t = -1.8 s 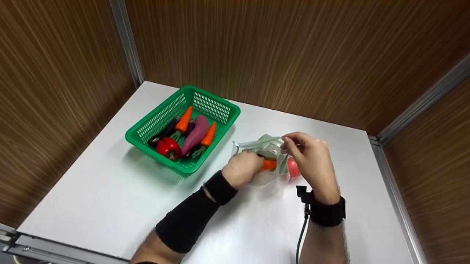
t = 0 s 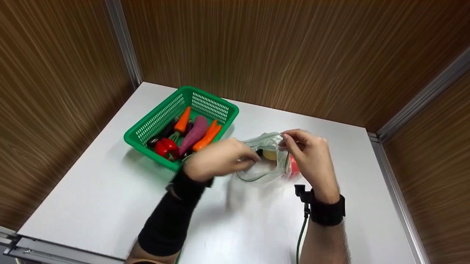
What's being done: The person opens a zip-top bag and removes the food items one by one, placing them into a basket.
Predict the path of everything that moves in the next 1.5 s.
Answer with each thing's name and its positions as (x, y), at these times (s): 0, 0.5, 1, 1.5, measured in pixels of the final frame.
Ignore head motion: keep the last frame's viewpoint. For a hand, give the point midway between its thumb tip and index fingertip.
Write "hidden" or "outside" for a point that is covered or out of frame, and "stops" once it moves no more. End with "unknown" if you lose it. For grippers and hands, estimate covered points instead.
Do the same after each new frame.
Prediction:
right hand: (285, 136) (276, 141) (279, 138) (291, 133)

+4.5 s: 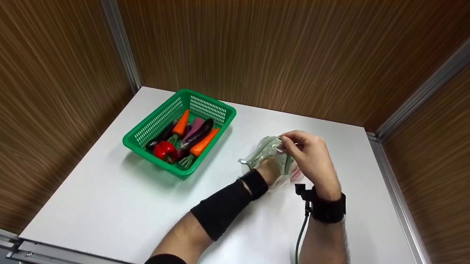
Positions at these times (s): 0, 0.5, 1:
red apple: hidden (276, 174) (221, 130)
left hand: (276, 167) (278, 170) (238, 137)
right hand: (284, 137) (293, 135) (300, 132)

